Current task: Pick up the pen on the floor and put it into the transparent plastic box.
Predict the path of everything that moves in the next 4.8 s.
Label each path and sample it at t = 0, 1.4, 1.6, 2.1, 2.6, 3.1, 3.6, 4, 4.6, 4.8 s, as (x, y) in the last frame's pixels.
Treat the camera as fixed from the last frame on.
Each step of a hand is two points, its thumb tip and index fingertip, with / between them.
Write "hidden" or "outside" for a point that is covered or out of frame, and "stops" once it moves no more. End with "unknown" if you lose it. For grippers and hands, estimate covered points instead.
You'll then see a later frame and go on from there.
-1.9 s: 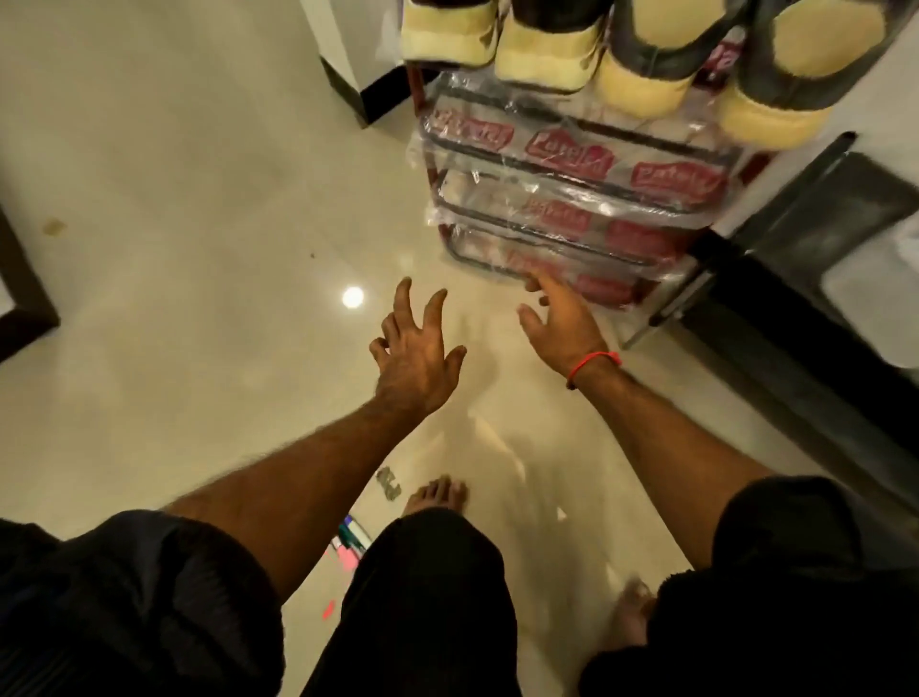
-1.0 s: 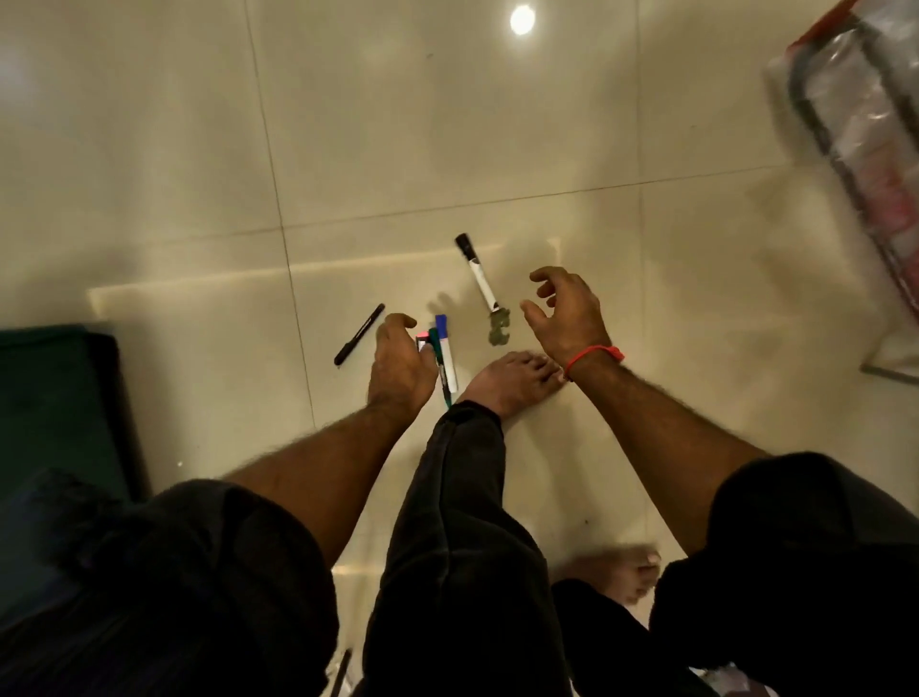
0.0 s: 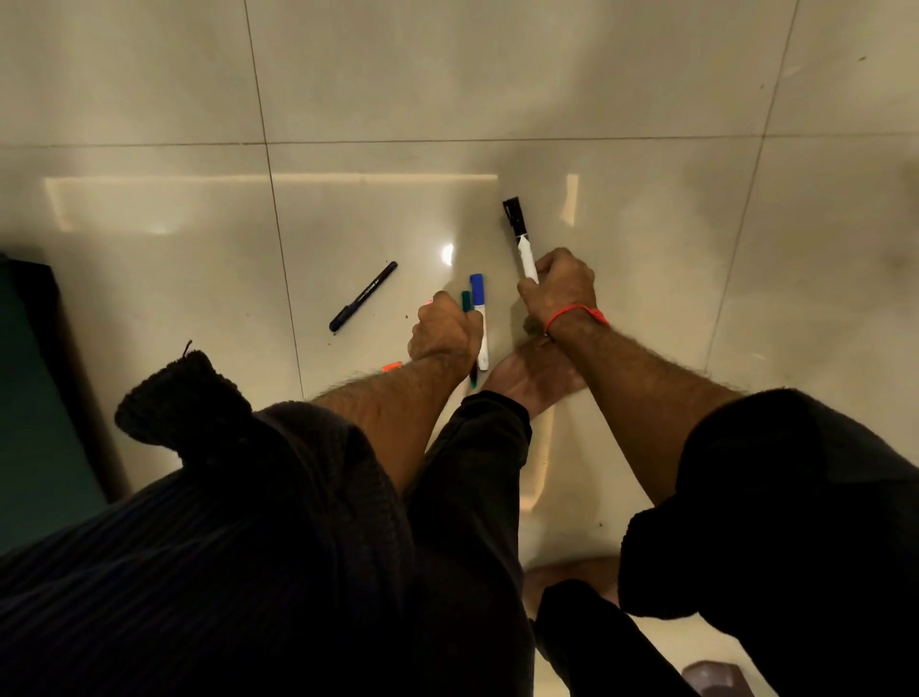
white marker with blue cap: (480, 322) outside hidden hidden outside outside outside stops
white marker with black cap: (524, 249) outside hidden hidden outside outside hidden hidden hidden hidden
left hand: (476, 309)/(450, 312) outside unknown
right hand: (527, 282)/(540, 271) outside outside unknown

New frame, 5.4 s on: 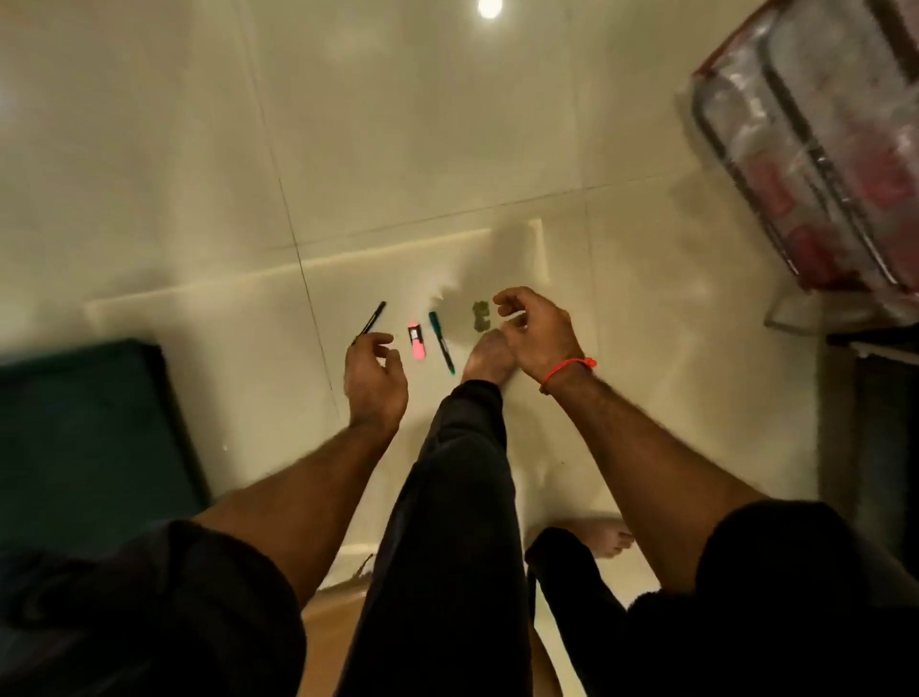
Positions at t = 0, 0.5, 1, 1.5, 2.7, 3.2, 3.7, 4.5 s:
pink and black highlighter: (416, 341) (416, 341) (414, 333) (547, 283) outside outside outside hidden
green pen: (442, 342) (442, 342) (439, 328) (580, 313) outside outside outside outside
left hand: (389, 354)/(390, 344) (415, 346)/(401, 345) (423, 339)/(406, 332) (553, 298)/(538, 287) outside outside outside outside
right hand: (511, 330)/(495, 307) (439, 328)/(448, 326) (438, 326)/(450, 322) (578, 303)/(586, 305) outside outside outside outside

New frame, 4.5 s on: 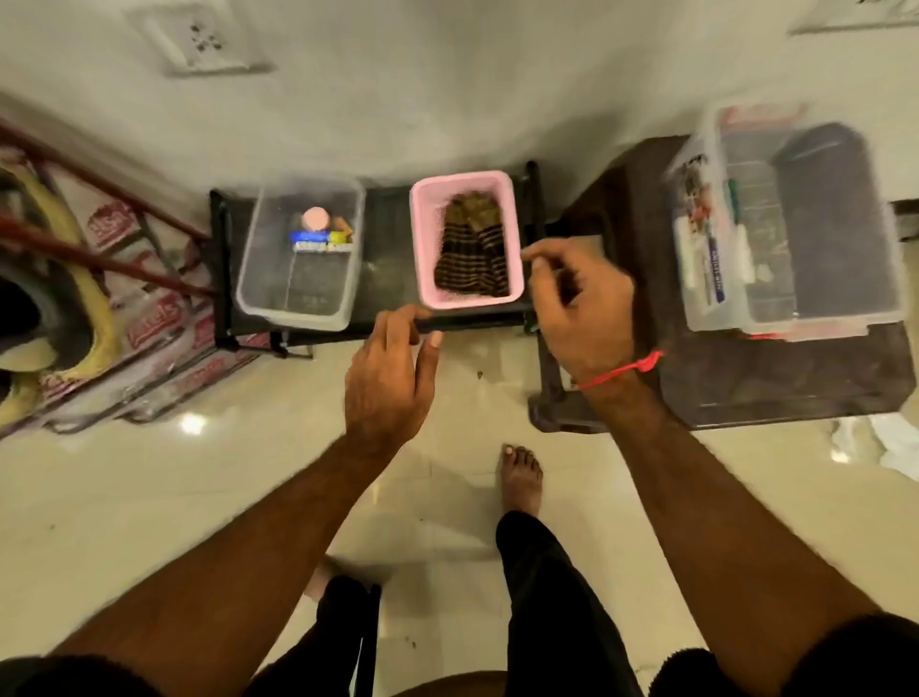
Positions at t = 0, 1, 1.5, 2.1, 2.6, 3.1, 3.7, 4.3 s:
black pen: outside outside outside (181, 681) (99, 458) (464, 202) (792, 234) (732, 256)
left hand: (434, 333)/(422, 317) outside outside outside/(164, 696) (18, 496)/(40, 489) (440, 227)/(431, 195) (763, 287)/(753, 238) (743, 300)/(739, 239)
right hand: (545, 262)/(532, 255) (183, 669)/(173, 677) (244, 659)/(240, 664) (177, 657)/(183, 654) (102, 471)/(118, 471) (515, 231)/(519, 220) (813, 243)/(818, 248) (760, 268)/(744, 228)

